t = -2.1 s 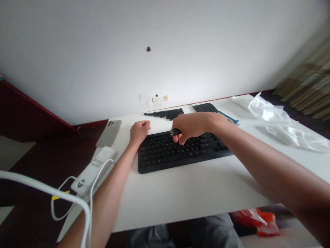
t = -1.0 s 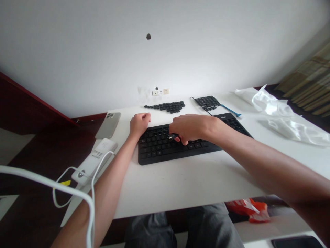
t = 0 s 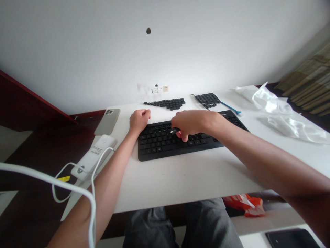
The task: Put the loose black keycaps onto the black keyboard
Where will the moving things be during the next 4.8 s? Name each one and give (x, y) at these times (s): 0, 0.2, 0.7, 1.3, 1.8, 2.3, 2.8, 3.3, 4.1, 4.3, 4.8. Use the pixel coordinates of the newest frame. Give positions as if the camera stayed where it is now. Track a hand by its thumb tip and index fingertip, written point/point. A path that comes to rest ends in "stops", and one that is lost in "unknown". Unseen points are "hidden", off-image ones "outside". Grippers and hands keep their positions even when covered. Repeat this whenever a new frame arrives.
small black tool with metal tip: (175, 130) (175, 130) (176, 126) (174, 125) (182, 118) (177, 126) (175, 128) (174, 112) (172, 109) (172, 109) (168, 114)
right hand: (186, 140)/(183, 137) (187, 141)/(183, 137) (184, 140)/(182, 134) (184, 142)/(179, 131) (188, 131)/(187, 126) (184, 141)/(183, 133) (184, 140)/(182, 133) (171, 124)/(173, 119) (172, 110)/(167, 107) (171, 111)/(166, 108) (167, 115)/(166, 116)

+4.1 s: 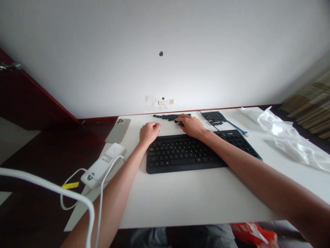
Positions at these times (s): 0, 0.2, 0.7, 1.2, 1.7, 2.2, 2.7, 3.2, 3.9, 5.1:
small black tool with metal tip: (180, 123) (180, 123) (177, 128) (180, 126) (183, 124) (186, 138) (183, 140) (183, 139) (183, 137) (181, 121)
right hand: (180, 125)/(175, 121) (180, 125)/(175, 121) (176, 129)/(175, 130) (177, 131)/(175, 130) (182, 129)/(178, 129) (192, 149)/(189, 149) (190, 150)/(188, 149) (189, 151)/(187, 149) (189, 152)/(188, 145) (178, 122)/(176, 119)

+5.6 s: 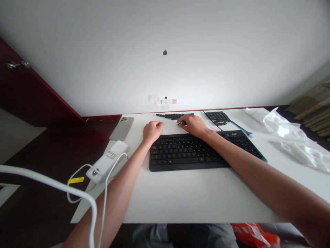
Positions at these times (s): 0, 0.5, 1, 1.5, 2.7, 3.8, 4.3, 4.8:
small black tool with metal tip: (183, 123) (182, 126) (180, 127) (181, 128) (205, 142) (200, 141) (191, 135) (194, 135)
black keycap: (179, 124) (173, 124) (170, 127) (171, 127) hidden hidden hidden hidden
left hand: (162, 124)/(161, 131) (163, 121)/(163, 124) (170, 125)/(170, 128) (170, 127)/(170, 128) (168, 125)/(167, 128) stops
right hand: (181, 124)/(178, 122) (178, 127)/(170, 118) (175, 128)/(169, 126) (174, 129)/(171, 129) (199, 151)/(194, 147) (196, 148)/(197, 148) (196, 152)/(196, 143) (196, 150)/(198, 143)

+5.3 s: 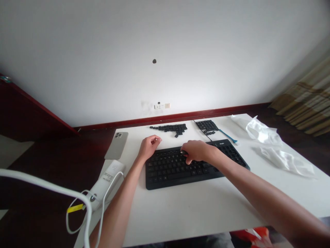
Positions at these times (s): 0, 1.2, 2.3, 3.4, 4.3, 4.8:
small black tool with metal tip: (184, 152) (181, 125) (167, 137) (200, 160) (191, 151) (187, 149)
black keycap: hidden (176, 136) (167, 141) (192, 163) hidden hidden
right hand: (190, 164)/(189, 159) (181, 130)/(179, 130) (168, 141)/(168, 139) (194, 163)/(190, 160) (193, 164)/(191, 162) (193, 164)/(192, 157)

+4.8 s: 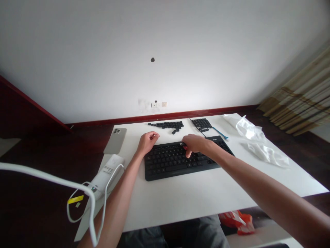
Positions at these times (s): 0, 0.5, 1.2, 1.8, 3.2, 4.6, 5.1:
small black tool with metal tip: (184, 144) (189, 145) (175, 131) (190, 150) (196, 158) (189, 158) (191, 158)
black keycap: (174, 132) (174, 132) (173, 133) (184, 154) (188, 162) hidden hidden
right hand: (189, 158)/(188, 151) (188, 157)/(194, 152) (176, 133)/(172, 132) (185, 156)/(183, 153) (191, 162)/(188, 161) (189, 160)/(191, 161) (189, 160)/(189, 161)

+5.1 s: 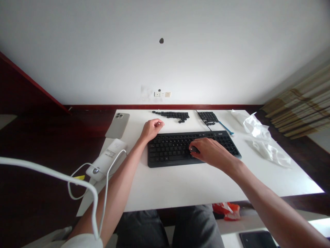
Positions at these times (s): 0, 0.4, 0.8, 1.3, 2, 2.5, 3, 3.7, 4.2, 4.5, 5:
small black tool with metal tip: (195, 149) (194, 149) (193, 143) (188, 140) (192, 141) (200, 140) (210, 137) (201, 144) (199, 142) (191, 121) (193, 121)
right hand: (193, 151)/(193, 152) (193, 151)/(194, 153) (194, 150)/(195, 151) (195, 151)/(192, 148) (195, 151)/(196, 149) (210, 129)/(217, 142) (197, 133)/(204, 144) (188, 138)/(195, 151) (187, 135)/(194, 147) (186, 120)/(183, 119) (189, 119)/(186, 118)

